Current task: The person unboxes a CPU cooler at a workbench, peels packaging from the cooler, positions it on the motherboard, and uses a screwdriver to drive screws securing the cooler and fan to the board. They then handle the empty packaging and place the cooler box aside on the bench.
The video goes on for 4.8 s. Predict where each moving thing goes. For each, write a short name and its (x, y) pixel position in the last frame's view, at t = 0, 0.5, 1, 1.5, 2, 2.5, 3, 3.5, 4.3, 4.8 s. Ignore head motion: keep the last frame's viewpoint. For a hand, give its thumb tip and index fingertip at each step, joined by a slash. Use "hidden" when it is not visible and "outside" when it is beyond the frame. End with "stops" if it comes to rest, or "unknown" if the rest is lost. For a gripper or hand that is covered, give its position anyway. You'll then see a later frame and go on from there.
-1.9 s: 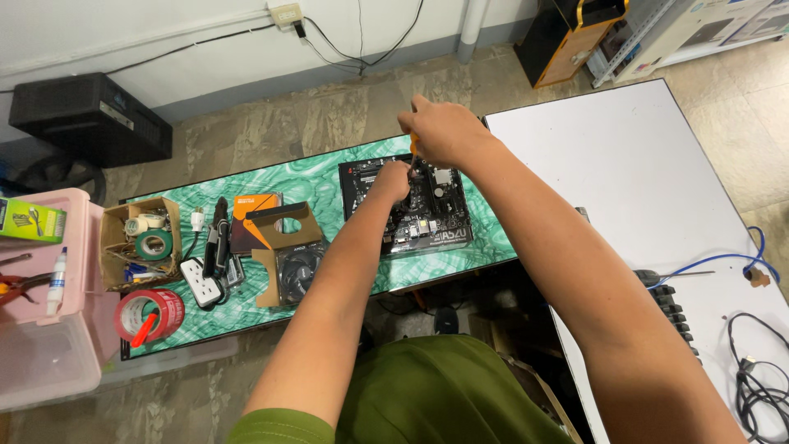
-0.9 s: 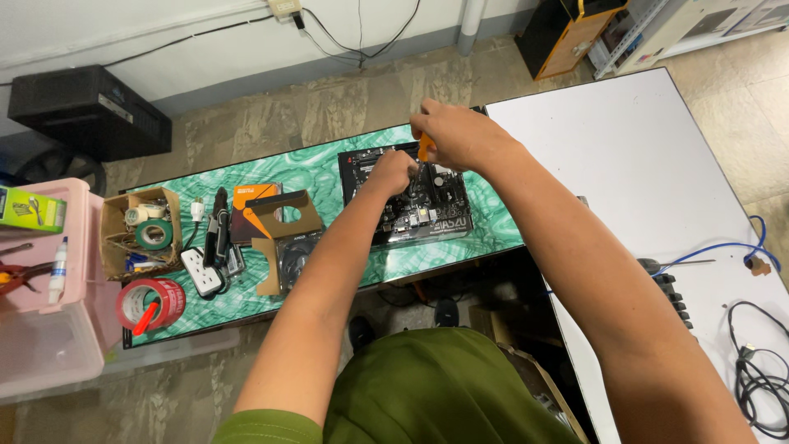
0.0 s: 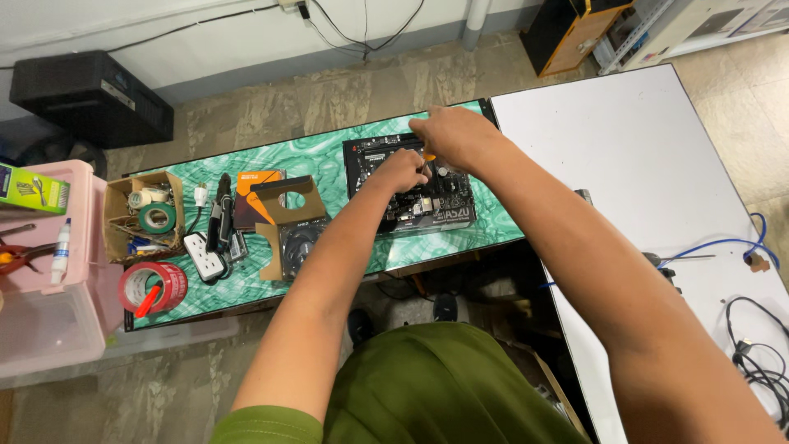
orange-handled screwdriver: (428, 155) (425, 158) (432, 143) (428, 145) (416, 142) (398, 152) (382, 131) (333, 169) (340, 176) (345, 177)
black plastic mounting bracket: hidden hidden hidden hidden hidden (430, 173) (419, 181) (420, 182) (417, 175) (403, 173)
left hand: (424, 183)/(427, 177) (428, 181)/(426, 178) (443, 160)/(439, 156) (440, 156)/(436, 159) (430, 157)/(432, 155) (421, 159)/(415, 167) (395, 148)/(396, 157) (348, 186)/(337, 184) (353, 199)/(333, 187) (352, 192)/(343, 190)
right hand: (431, 157)/(425, 140) (426, 159)/(423, 139) (429, 161)/(415, 115) (434, 154)/(415, 114) (419, 155)/(413, 123) (430, 182)/(431, 176) (420, 183)/(424, 179) (418, 185)/(428, 183) (413, 172)/(423, 174) (401, 165)/(411, 166)

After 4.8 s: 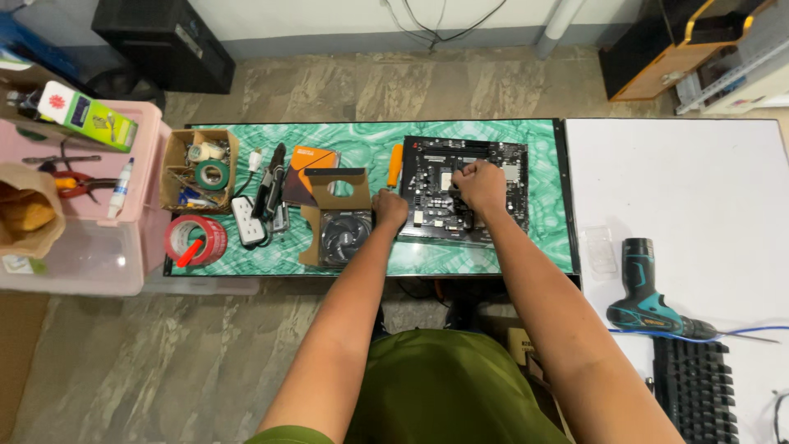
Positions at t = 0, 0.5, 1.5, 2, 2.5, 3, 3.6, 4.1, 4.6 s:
orange-handled screwdriver: (394, 173) (389, 173) (376, 173) stops
clear plastic cooler cover: (345, 237) (345, 237) (345, 237) (345, 237) (345, 237) (345, 237) (331, 233) (265, 211) (262, 207)
black plastic mounting bracket: (456, 183) (344, 155) (305, 231) (313, 232) (297, 241) stops
black plastic mounting bracket: (430, 180) (430, 180) (431, 179) (424, 177) (355, 166) (284, 231) (307, 235) (290, 243) (290, 243)
left hand: (398, 190)/(389, 185) (332, 152)/(351, 150) (313, 224)/(304, 221) (316, 227)/(311, 223) (271, 199)/(269, 200) (288, 208)/(296, 208) (311, 228)/(305, 228) (261, 201)/(277, 195) (250, 198)/(223, 178)
right hand: (457, 174)/(466, 177) (347, 161)/(360, 158) (435, 172)/(447, 174) (425, 175)/(436, 172) (358, 171)/(371, 169) (305, 208)/(310, 204) (333, 258)/(343, 211) (268, 239)/(269, 187) (337, 251)/(355, 212)

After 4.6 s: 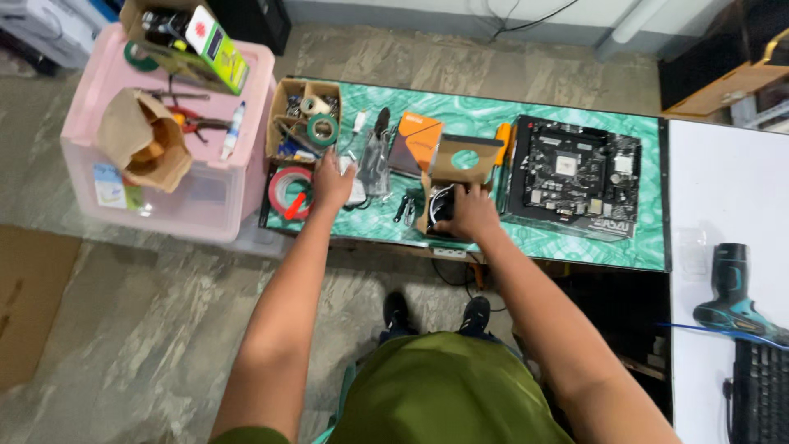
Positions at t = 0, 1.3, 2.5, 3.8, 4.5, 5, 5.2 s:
black CPU cooler with fan: (448, 206) (498, 182) (610, 145) (569, 140) (554, 148) (550, 152) (550, 155)
left hand: (355, 161)/(330, 138) (439, 164)/(485, 181) (584, 164)/(549, 119) (504, 127)/(498, 128) (488, 131)/(486, 130) (484, 138)/(485, 136) (486, 139)/(486, 138)
right hand: (439, 226)/(460, 189) (481, 220)/(518, 144) (627, 150)/(582, 108) (569, 148)/(528, 123) (555, 156)/(515, 130) (556, 161)/(513, 136) (555, 165)/(513, 136)

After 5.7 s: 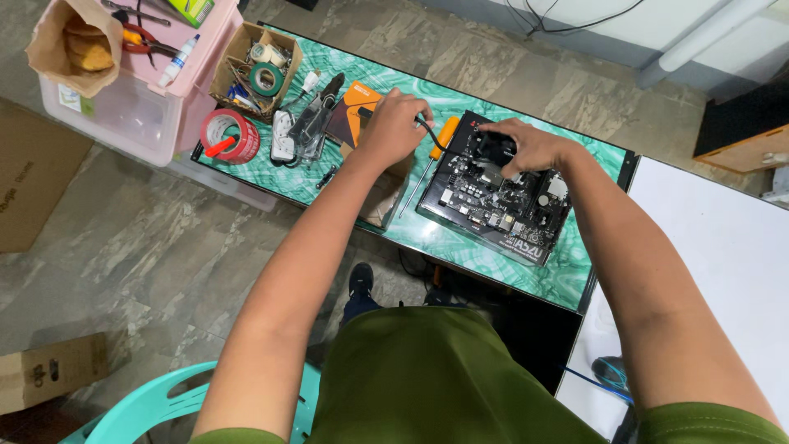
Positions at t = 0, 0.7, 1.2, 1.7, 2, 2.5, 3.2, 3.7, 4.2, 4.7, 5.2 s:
orange-handled screwdriver: (441, 143) (441, 143) (441, 143) (441, 143) (441, 143) (441, 143) (441, 143) (441, 143) (441, 143) (434, 156) (444, 99)
black CPU cooler with fan: (492, 154) (490, 159) (489, 160) (487, 165) (487, 170) (488, 173) (489, 178) (499, 181) (509, 181) (469, 188) (484, 177)
left hand: (429, 124)/(426, 123) (413, 137)/(411, 130) (410, 144)/(409, 136) (411, 142)/(412, 133) (411, 148)/(415, 138) (419, 163)/(427, 153) (458, 179)/(469, 166) (477, 205)/(500, 149) (508, 184)/(507, 156) (535, 202)/(539, 172) (509, 192)/(511, 164)
right hand: (510, 179)/(478, 128) (497, 187)/(473, 132) (497, 187)/(472, 133) (496, 196)/(471, 139) (492, 205)/(470, 145) (488, 213)/(477, 143) (485, 212)/(502, 140) (489, 210)/(508, 147) (511, 166)/(500, 134) (420, 150)/(442, 117) (435, 99)/(448, 71)

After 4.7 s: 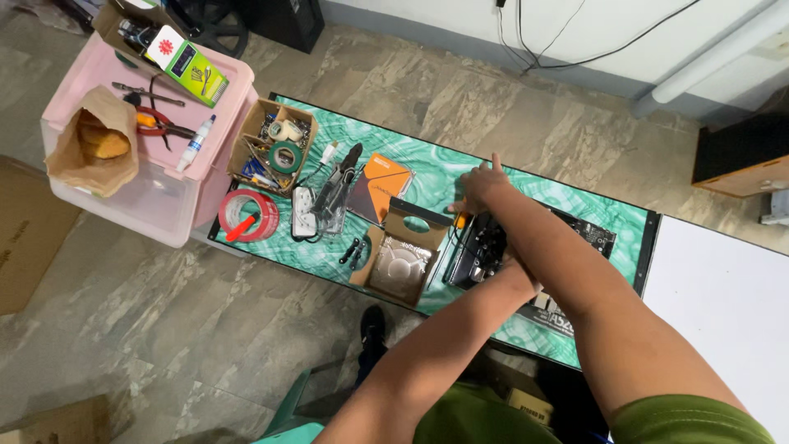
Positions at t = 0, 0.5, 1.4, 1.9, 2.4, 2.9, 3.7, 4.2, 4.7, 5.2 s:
orange-handled screwdriver: (461, 220) (474, 171) (641, 245) (653, 240) (640, 242) (619, 238) (625, 240) (628, 244) (620, 237) (624, 229)
black CPU cooler with fan: (496, 247) (509, 236) (505, 234) (501, 230) (508, 233) (513, 237) (507, 234) (507, 236) (514, 237) (530, 239)
left hand: (565, 263)/(566, 231) (537, 251)/(536, 222) (492, 261)/(524, 208) (486, 260)/(519, 207) (492, 262)/(525, 208) (501, 265)/(532, 211) (491, 264)/(525, 209) (491, 264)/(525, 208) (500, 264)/(531, 209) (540, 264)/(551, 209)
right hand: (446, 213)/(464, 177) (463, 168)/(474, 140) (622, 233)/(650, 211) (629, 226)/(660, 202) (614, 229)/(634, 205) (609, 237)/(607, 217) (601, 229)/(612, 208) (600, 238)/(609, 219) (605, 211)/(644, 209) (625, 232)/(633, 200)

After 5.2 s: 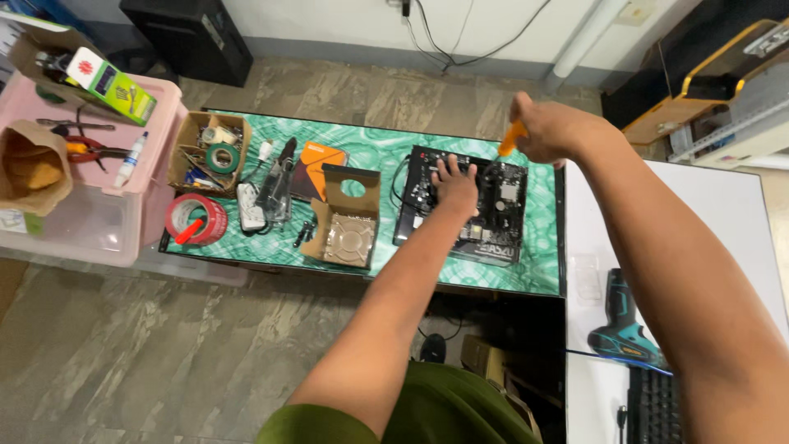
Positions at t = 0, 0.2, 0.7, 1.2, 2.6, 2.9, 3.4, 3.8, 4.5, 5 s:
orange-handled screwdriver: (509, 142) (511, 146) (514, 136) (473, 124) (451, 160) (446, 170) (443, 173) (447, 170) (446, 159) (457, 158)
left hand: (474, 212)/(472, 162) (474, 202)/(477, 162) (479, 200)/(480, 163) (487, 191)/(483, 161) (492, 190)/(480, 161) (493, 193)/(479, 158) (499, 188)/(483, 157) (497, 192)/(482, 161) (494, 191)/(481, 163) (490, 178)/(479, 160)
right hand: (513, 146)/(516, 122) (512, 125)/(547, 129) (510, 135)/(527, 119) (473, 114)/(490, 101) (451, 164)/(454, 146) (457, 179)/(441, 164) (440, 175)/(457, 158) (451, 176)/(457, 162) (440, 170)/(449, 140) (459, 160)/(480, 140)

